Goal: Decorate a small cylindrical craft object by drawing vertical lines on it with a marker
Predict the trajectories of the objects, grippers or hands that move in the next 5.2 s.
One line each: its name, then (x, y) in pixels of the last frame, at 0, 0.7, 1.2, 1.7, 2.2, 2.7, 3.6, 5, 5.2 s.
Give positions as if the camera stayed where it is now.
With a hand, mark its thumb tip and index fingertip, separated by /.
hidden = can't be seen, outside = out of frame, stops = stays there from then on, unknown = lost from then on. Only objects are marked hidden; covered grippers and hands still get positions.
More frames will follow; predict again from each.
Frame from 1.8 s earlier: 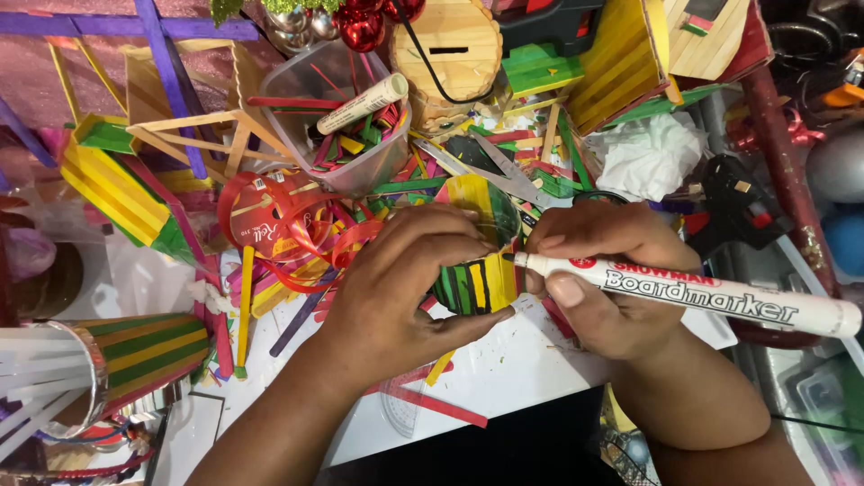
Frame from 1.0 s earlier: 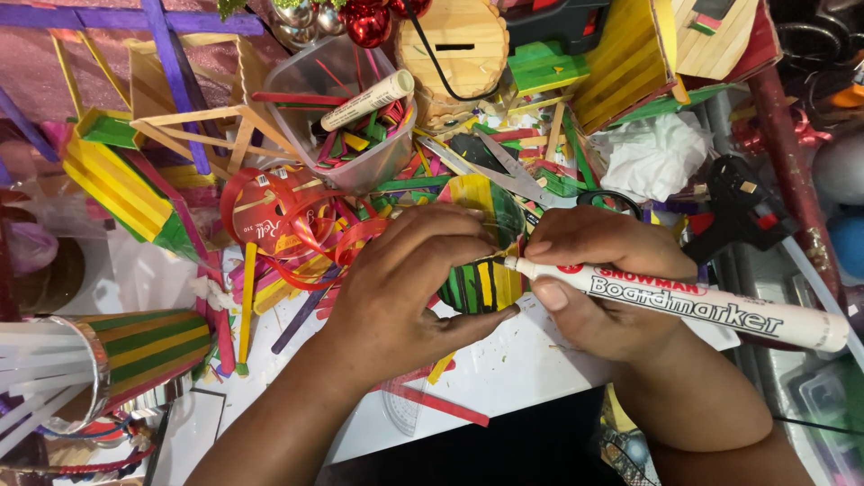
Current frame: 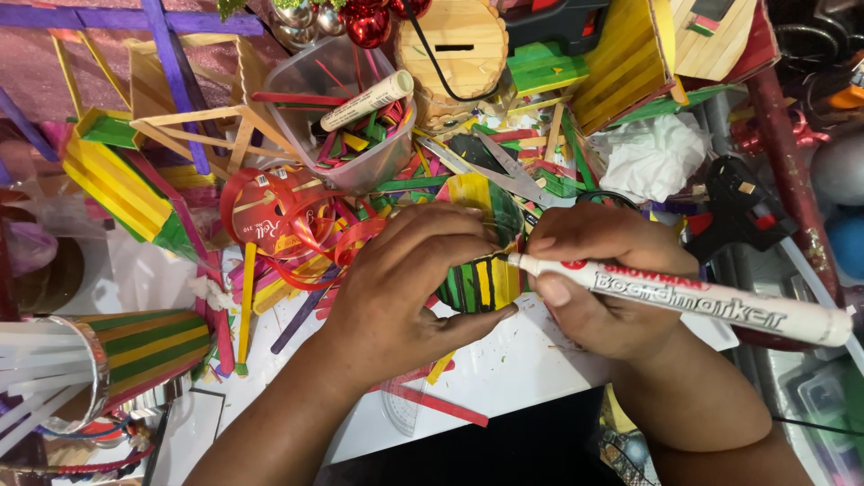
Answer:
white Snowman board marker: (680, 296) (689, 310) (685, 307) (685, 303) (680, 305) (671, 307) (672, 305) (670, 319) (667, 318)
right hand: (543, 279)/(543, 245) (548, 283)/(549, 247) (545, 282)/(544, 248) (543, 281)/(544, 248) (544, 285)/(542, 250) (538, 289)/(534, 252) (537, 295)/(529, 264) (525, 320)/(515, 299) (524, 321)/(516, 299)

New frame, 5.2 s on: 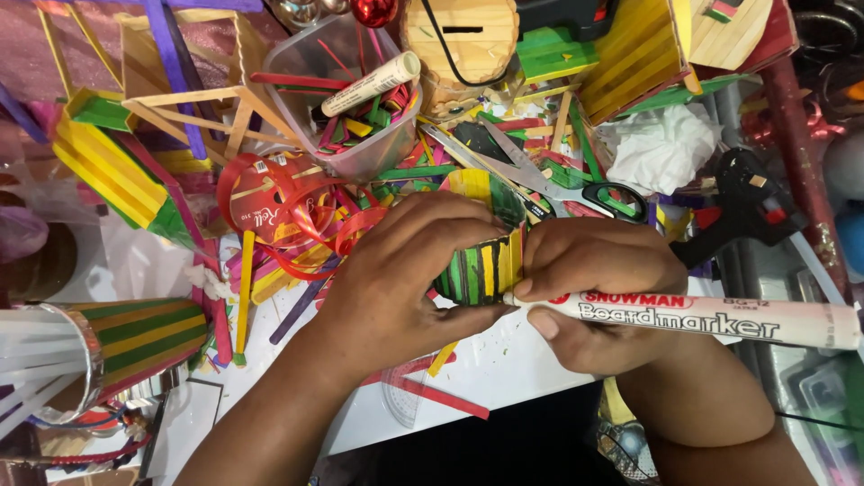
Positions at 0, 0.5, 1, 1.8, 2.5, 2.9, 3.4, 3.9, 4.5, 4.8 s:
white Snowman board marker: (683, 313) (685, 312) (689, 303) (691, 299) (698, 286) (702, 286) (705, 279) (707, 280) stops
right hand: (533, 315)/(524, 292) (532, 316)/(526, 297) (538, 307)/(531, 286) (539, 304)/(531, 280) (548, 287)/(543, 252) (553, 276)/(549, 246) (557, 261)/(556, 236) (557, 265)/(556, 243) (560, 272)/(557, 248) (559, 278)/(552, 254)

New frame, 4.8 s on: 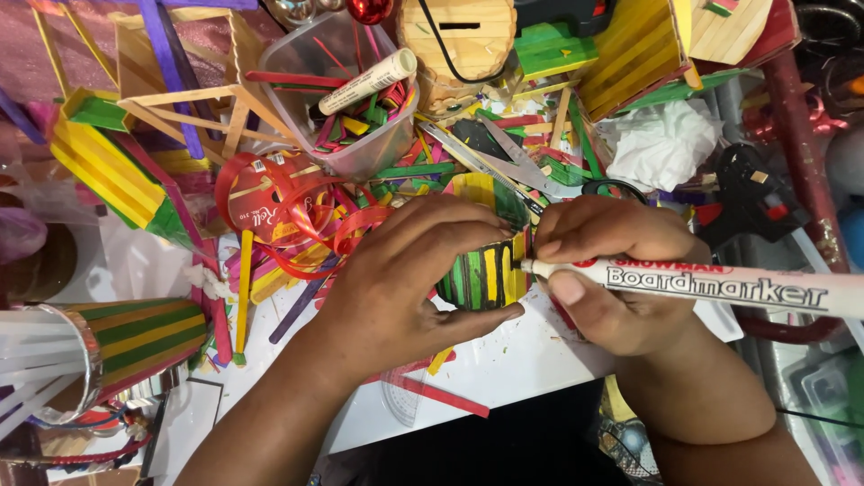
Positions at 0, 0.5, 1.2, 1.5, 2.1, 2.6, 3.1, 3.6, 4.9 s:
white Snowman board marker: (706, 283) (701, 294) (696, 310) (696, 309) (694, 310) (689, 314) (688, 306) (684, 307) (704, 279)
right hand: (557, 276)/(550, 252) (550, 290)/(545, 270) (546, 302)/(539, 284) (546, 301)/(539, 283) (545, 308)/(534, 287) (540, 310)/(531, 294) (538, 308)/(527, 284) (533, 309)/(526, 289) (558, 267)/(557, 243)

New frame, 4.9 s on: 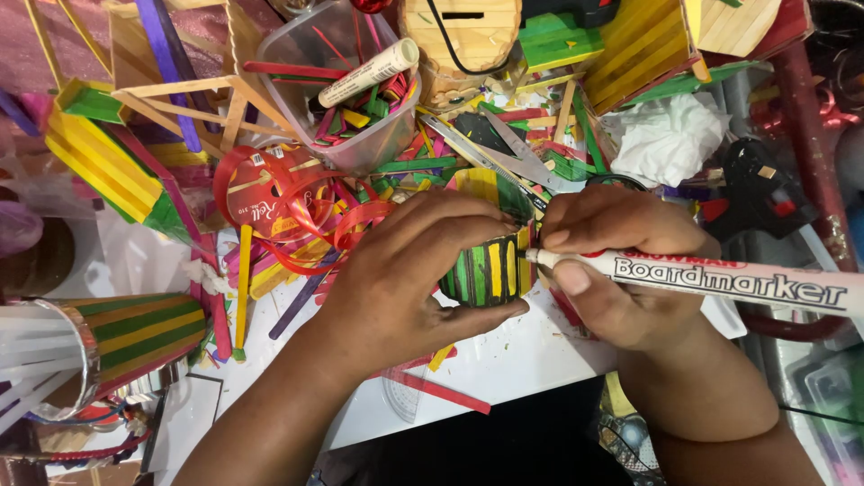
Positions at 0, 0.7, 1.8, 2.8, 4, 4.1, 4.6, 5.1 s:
right hand: (562, 264)/(561, 239) (570, 258)/(571, 235) (558, 270)/(561, 236) (553, 287)/(545, 258) (582, 264)/(584, 233) (577, 259)/(579, 230) stops

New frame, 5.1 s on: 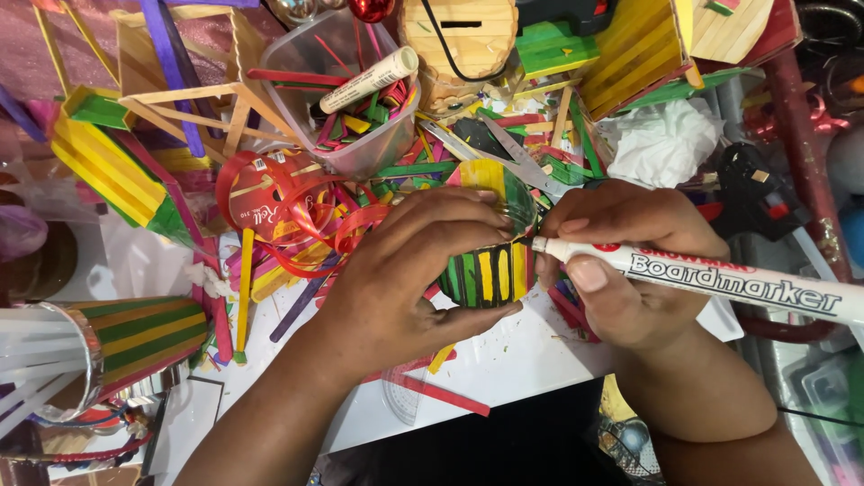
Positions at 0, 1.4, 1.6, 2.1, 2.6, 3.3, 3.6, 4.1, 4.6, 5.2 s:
white Snowman board marker: (718, 277) (713, 280) (713, 280) (714, 283) (715, 286) (714, 289) (713, 288) (709, 298) stops
left hand: (521, 306)/(506, 240) (524, 306)/(507, 240) (523, 306)/(506, 240) (523, 308)/(507, 240) (524, 310)/(507, 238) (522, 312)/(503, 237) (521, 311)/(503, 237) (521, 312)/(500, 236) (518, 310)/(497, 233) (517, 306)/(495, 226)
right hand: (570, 257)/(569, 230) (568, 266)/(566, 234) (568, 266)/(566, 234) (565, 275)/(559, 249) (564, 281)/(556, 255) (562, 287)/(558, 260) (562, 285)/(556, 259) (560, 297)/(546, 275) stops

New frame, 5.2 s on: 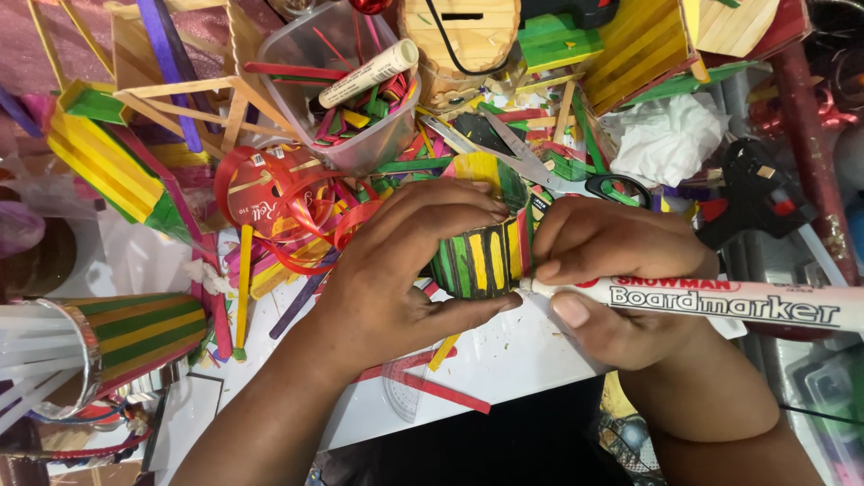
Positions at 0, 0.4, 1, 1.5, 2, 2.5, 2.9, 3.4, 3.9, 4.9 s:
white Snowman board marker: (711, 298) (710, 301) (721, 296) (724, 294) (731, 282) (736, 273) (738, 272) (740, 271) (740, 270) (730, 282)
small green and yellow craft-stick cylinder: (479, 231) (481, 232) (482, 232) (482, 233) (486, 237) stops
left hand: (518, 304)/(495, 223) (519, 305)/(493, 225) (518, 306)/(490, 225) (518, 310)/(492, 229) (521, 311)/(504, 232) (525, 314)/(510, 236) (527, 318)/(512, 240) (528, 322)/(514, 243) (525, 322)/(514, 239) (523, 317)/(508, 237)
right hand: (558, 296)/(550, 272) (555, 303)/(546, 282) (567, 296)/(560, 277) (567, 296)/(565, 276) (573, 278)/(564, 255) (582, 262)/(579, 239) (586, 258)/(589, 233) (588, 261)/(592, 234) (592, 260)/(589, 231) (574, 284)/(563, 266)

